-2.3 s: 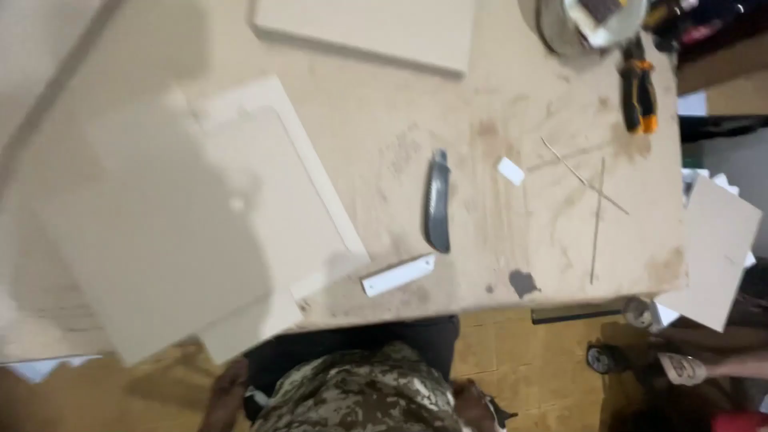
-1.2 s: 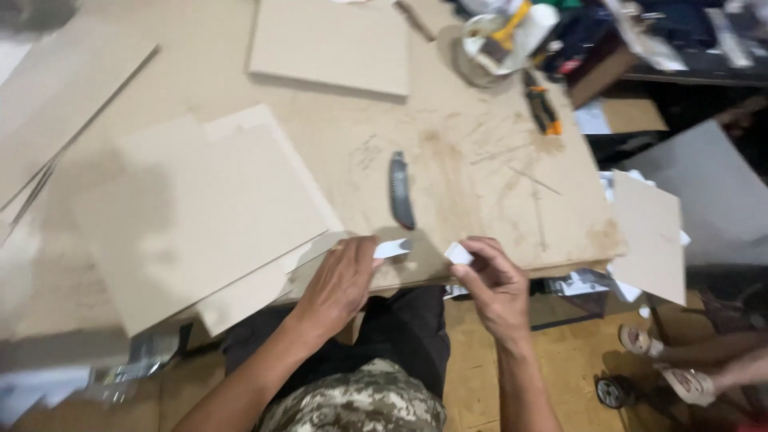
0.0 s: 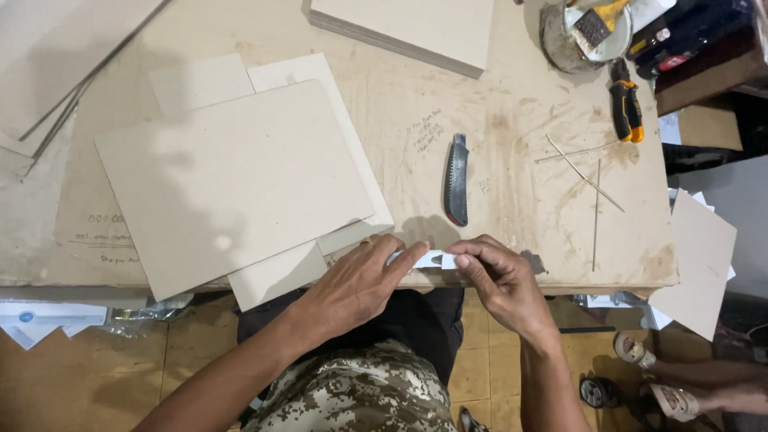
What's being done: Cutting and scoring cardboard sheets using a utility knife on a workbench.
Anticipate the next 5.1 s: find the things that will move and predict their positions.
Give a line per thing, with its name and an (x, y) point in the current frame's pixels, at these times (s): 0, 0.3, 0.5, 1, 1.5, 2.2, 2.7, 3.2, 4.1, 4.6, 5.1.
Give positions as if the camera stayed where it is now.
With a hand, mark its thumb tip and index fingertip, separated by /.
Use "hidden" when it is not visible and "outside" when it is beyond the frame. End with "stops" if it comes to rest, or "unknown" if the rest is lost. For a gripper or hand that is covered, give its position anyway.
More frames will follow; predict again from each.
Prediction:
white plastic blade case: (420, 258) (424, 257) (421, 257) (417, 264) (418, 267) (411, 265) (416, 271) (423, 271) (407, 281) outside outside
small white plastic cap: (449, 260) (454, 256) (453, 256) (455, 263) (455, 266) (451, 259) (461, 264) (462, 272) (435, 278) hidden hidden
left hand: (392, 273)/(424, 245) (399, 271)/(430, 240) (401, 276)/(433, 246) (401, 281)/(440, 255) (395, 279)/(436, 260) (427, 274)/(429, 263) (428, 283)/(445, 260) (440, 279)/(450, 265) (419, 289)/(413, 266) (413, 280)/(421, 253) (384, 295)/(417, 319)
right hand: (461, 258)/(446, 250) (464, 256)/(455, 246) (464, 255)/(456, 243) (465, 260)/(458, 250) (463, 262)/(456, 254) (456, 268)/(447, 256) (466, 272)/(460, 259) (470, 273)/(468, 261) (427, 283)/(423, 271) outside (525, 78)/(535, 61)

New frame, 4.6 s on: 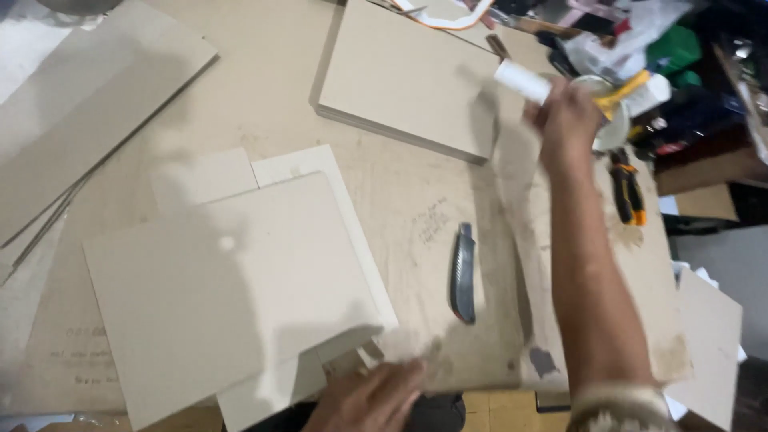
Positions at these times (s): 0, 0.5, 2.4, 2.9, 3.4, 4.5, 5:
white plastic blade case: (523, 82) (528, 43) hidden hidden hidden hidden hidden
left hand: (414, 397)/(423, 366) outside (50, 414)/outside (147, 370)/(79, 337) (136, 375)/(123, 345) outside/(145, 427) outside
right hand: (555, 77)/(547, 84) (526, 180)/(535, 162) unknown

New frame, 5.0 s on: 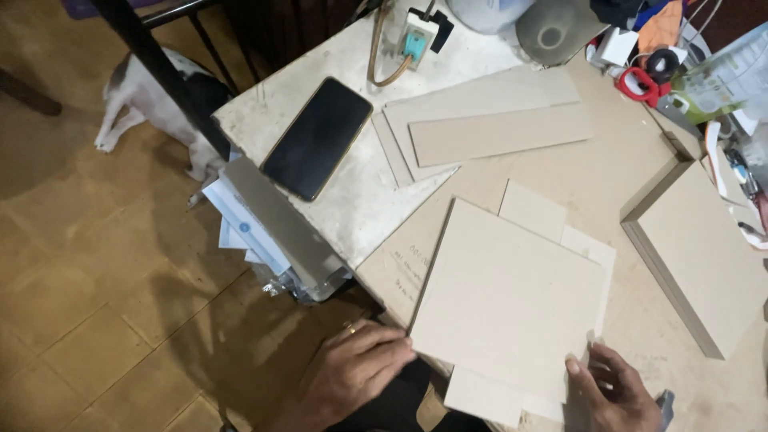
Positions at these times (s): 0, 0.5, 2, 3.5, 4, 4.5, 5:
dark grey utility knife: (665, 409) (665, 409) (665, 409) outside (640, 418) (640, 359) (666, 403)
large grey cardboard sheet: (509, 294) (512, 295) (514, 303) (553, 312) (553, 318) (548, 311) (547, 305)
left hand: (413, 350)/(410, 343) (444, 238)/(453, 203) (477, 260)/(502, 223) (568, 375)/(588, 279) (577, 375)/(591, 278) (576, 373)/(591, 277) (571, 355)/(587, 280)
right hand: (572, 362)/(594, 346) (570, 363)/(588, 350) (557, 363)/(584, 345) outside/(660, 407) (628, 427)/(607, 427) (631, 377)/(627, 348) (652, 426)/(671, 409)

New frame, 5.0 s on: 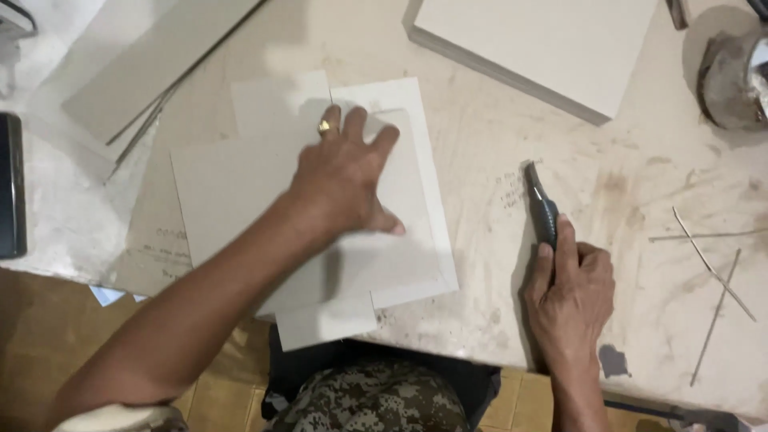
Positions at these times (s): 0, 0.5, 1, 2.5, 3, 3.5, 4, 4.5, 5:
dark grey utility knife: (544, 216) (552, 239) stops
left hand: (402, 232)/(391, 137) (398, 226)/(386, 132) (396, 228)/(386, 135) (394, 229)/(382, 146) stops
right hand: (542, 247)/(559, 216) (434, 288)/(435, 270) (436, 280)/(433, 270) (377, 328)/(394, 288) (406, 308)/(407, 281) (423, 274)/(425, 265) (417, 276)/(427, 271) (424, 296)/(425, 277) (405, 341)/(404, 305)

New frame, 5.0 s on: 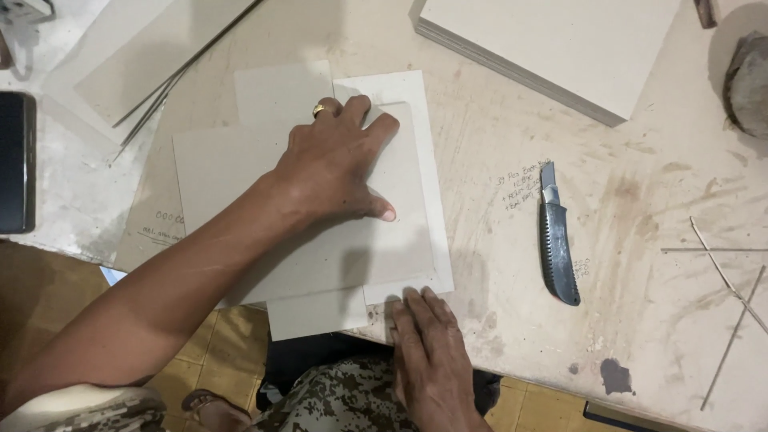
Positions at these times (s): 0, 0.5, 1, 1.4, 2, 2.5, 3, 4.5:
dark grey utility knife: (556, 240) (556, 240) (546, 219) (480, 194) (429, 145) (424, 146) (420, 139) (448, 321)
left hand: (391, 222)/(385, 139) (390, 220)/(388, 134) (399, 246)/(388, 125) (402, 246)/(397, 128) (405, 259)/(398, 123) (402, 260)/(398, 122) (400, 256)/(399, 124) (393, 259)/(395, 124)
right hand: (398, 337)/(397, 299) (379, 312)/(393, 268) (529, 255)/(557, 222) (473, 213)/(486, 177) (431, 184)/(446, 141) (430, 186)/(441, 139) (432, 184)/(435, 132) (446, 363)/(458, 307)

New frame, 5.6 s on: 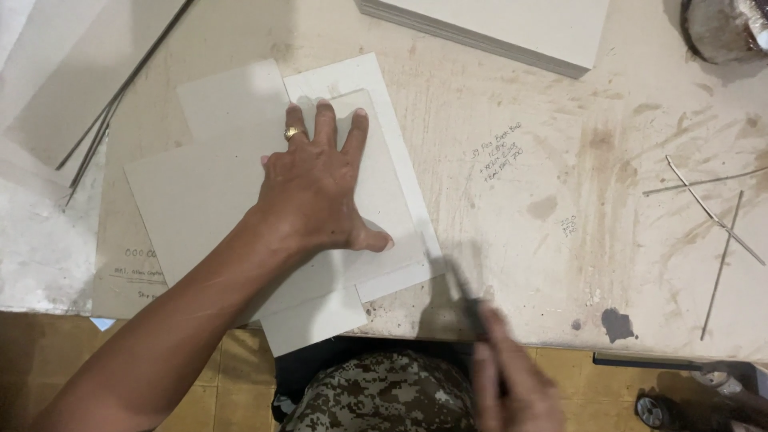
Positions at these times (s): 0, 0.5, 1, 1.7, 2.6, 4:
dark grey utility knife: (470, 310) (419, 171) (389, 135) (388, 142) (441, 286) (392, 136)
right hand: (479, 352)/(488, 300) (424, 211)/(436, 158) (398, 174)/(404, 122) (397, 174)/(394, 121) (450, 330)/(450, 273) (400, 175)/(405, 123)

